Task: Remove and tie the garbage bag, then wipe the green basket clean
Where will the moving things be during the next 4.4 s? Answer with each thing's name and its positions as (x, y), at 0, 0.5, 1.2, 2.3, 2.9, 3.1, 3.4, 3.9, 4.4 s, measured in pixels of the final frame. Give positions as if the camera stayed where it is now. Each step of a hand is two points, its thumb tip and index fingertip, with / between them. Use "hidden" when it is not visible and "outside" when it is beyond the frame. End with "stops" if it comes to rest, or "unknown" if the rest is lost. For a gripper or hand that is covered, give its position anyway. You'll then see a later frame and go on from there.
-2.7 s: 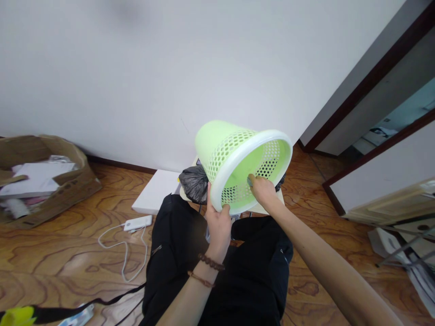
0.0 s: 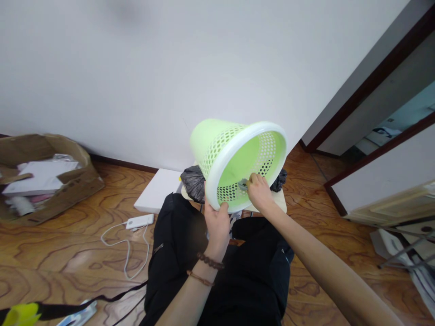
green plastic basket: (239, 163) (244, 165) (251, 168) (264, 187) (266, 190) (265, 190) (264, 188) (262, 182) (234, 168)
small gray cloth: (244, 185) (243, 187) (241, 190) (247, 201) (248, 205) (252, 204) (272, 189) (249, 202) (234, 191)
right hand: (250, 186)/(249, 185) (249, 188)/(246, 185) (245, 193)/(243, 192) (254, 205)/(251, 204) (252, 209)/(250, 208) (260, 205)/(255, 204) (276, 191)/(273, 192) (254, 205)/(251, 203) (241, 194)/(237, 192)

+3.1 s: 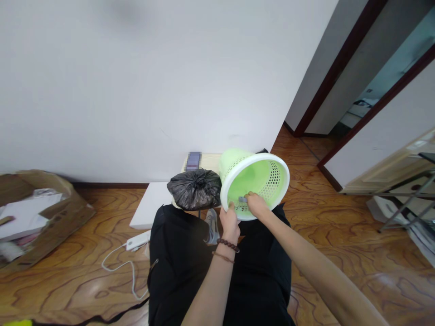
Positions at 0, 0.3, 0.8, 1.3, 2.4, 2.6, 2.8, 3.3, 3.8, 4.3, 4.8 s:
green plastic basket: (253, 183) (251, 182) (247, 175) (215, 167) (209, 173) (209, 173) (212, 172) (210, 171) (210, 172) (216, 174) (207, 171)
small gray cloth: (243, 199) (260, 180) (240, 197) (220, 191) (214, 194) (228, 175) (225, 186) (226, 181) (224, 187) (215, 199) (213, 194)
left hand: (233, 201)/(231, 200) (233, 201)/(229, 198) (235, 203)/(228, 197) (216, 204)/(210, 196) (204, 206)/(198, 198) (207, 205)/(198, 198) (208, 203)/(200, 197) (207, 200)/(199, 194) (208, 201)/(200, 196) (209, 202)/(205, 197) (204, 200)/(200, 195)
right hand: (251, 199)/(246, 198) (263, 182)/(262, 183) (244, 200)/(242, 198) (228, 192)/(225, 191) (220, 191)/(218, 192) (230, 176)/(230, 178) (229, 187)/(227, 188) (230, 184)/(228, 184) (227, 188)/(225, 188) (219, 201)/(215, 198) (219, 196)/(214, 191)

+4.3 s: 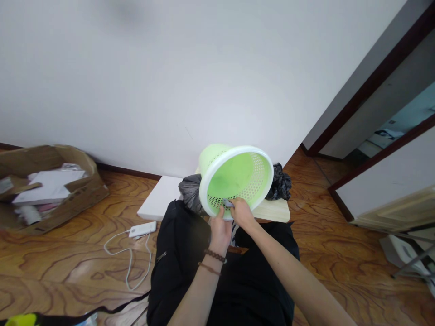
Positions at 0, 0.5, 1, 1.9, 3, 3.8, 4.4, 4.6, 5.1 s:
green plastic basket: (235, 180) (228, 176) (220, 174) (225, 177) (225, 179) (224, 175) (227, 180) (230, 180) (232, 179)
small gray cloth: (228, 204) (228, 199) (225, 198) (239, 194) (241, 196) (240, 191) (241, 194) stops
left hand: (225, 206)/(221, 200) (221, 204)/(217, 198) (222, 209)/(219, 204) (214, 207)/(212, 204) (211, 212)/(208, 206) (206, 207)/(204, 202) (212, 214)/(208, 202) (215, 214)/(212, 205) (221, 214)/(216, 205)
right hand: (233, 206)/(229, 203) (235, 202)/(229, 196) (235, 199)/(228, 196) (246, 195)/(241, 192) (246, 195)/(243, 193) (245, 191)/(241, 188) (247, 195)/(244, 192) (247, 195)/(245, 193) (243, 196)/(240, 194)

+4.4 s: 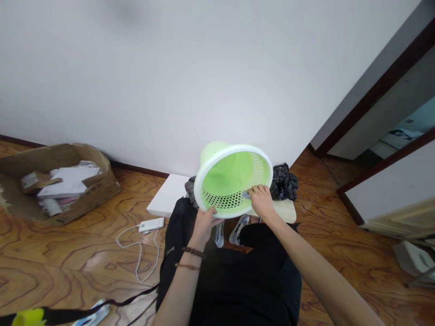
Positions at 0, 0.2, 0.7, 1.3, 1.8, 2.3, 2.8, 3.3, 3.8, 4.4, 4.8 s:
small gray cloth: (246, 194) (246, 194) (243, 194) (244, 189) (234, 197) (229, 202) (228, 203) (233, 200) (244, 191) (236, 197) (235, 199)
left hand: (217, 212)/(213, 201) (220, 212)/(217, 203) (226, 213)/(221, 203) (224, 209)/(218, 200) (215, 208)/(211, 199) (220, 213)/(217, 203) stops
right hand: (252, 194)/(249, 192) (252, 195)/(250, 193) (248, 196)/(245, 193) (249, 192)/(245, 189) (241, 198)/(235, 193) (236, 204)/(230, 198) (234, 205)/(231, 200) (239, 202)/(237, 198) (248, 193)/(248, 190) (236, 201)/(237, 198) (239, 204)/(238, 200)

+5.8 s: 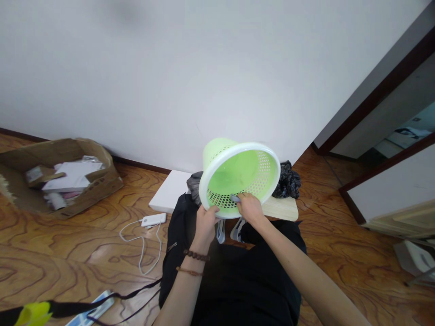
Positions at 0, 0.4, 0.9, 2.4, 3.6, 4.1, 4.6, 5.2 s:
green plastic basket: (239, 177) (240, 175) (247, 175) (262, 161) (269, 151) (270, 154) (265, 157) (264, 159)
small gray cloth: (235, 198) (240, 196) (245, 195) (262, 179) (273, 168) (272, 171) (246, 179) (252, 180)
left hand: (220, 209)/(217, 199) (223, 207)/(220, 197) (230, 207)/(227, 197) (242, 170)/(235, 163) (269, 129)/(288, 124) (279, 131)/(281, 127) (271, 138)/(282, 134) (272, 140)/(268, 139)
right hand: (240, 202)/(239, 198) (246, 199)/(244, 197) (251, 199)/(250, 198) (266, 182)/(265, 181) (279, 169)/(277, 171) (276, 173)/(274, 172) (251, 181)/(249, 180) (255, 182)/(254, 181)

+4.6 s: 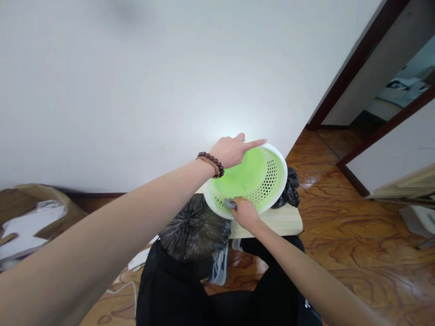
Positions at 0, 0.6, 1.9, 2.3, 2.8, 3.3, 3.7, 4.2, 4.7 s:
small gray cloth: (230, 204) (239, 201) (256, 191) (248, 195) (238, 200) (227, 205) (254, 194) (255, 192) (237, 202)
left hand: (247, 149)/(262, 139) (251, 151)/(245, 148) (259, 149)/(270, 140) (268, 149)/(264, 140) (269, 150)/(264, 143) (271, 156)/(263, 148) (270, 156)/(254, 153) (262, 150)/(247, 151) (260, 149)/(246, 150)
right hand: (237, 206)/(235, 203) (243, 204)/(242, 201) (257, 195)/(256, 195) (256, 196)/(254, 194) (258, 193)/(257, 194) (234, 207)/(231, 206) (261, 194)/(258, 193) (262, 191)/(258, 190) (244, 202)/(239, 200)

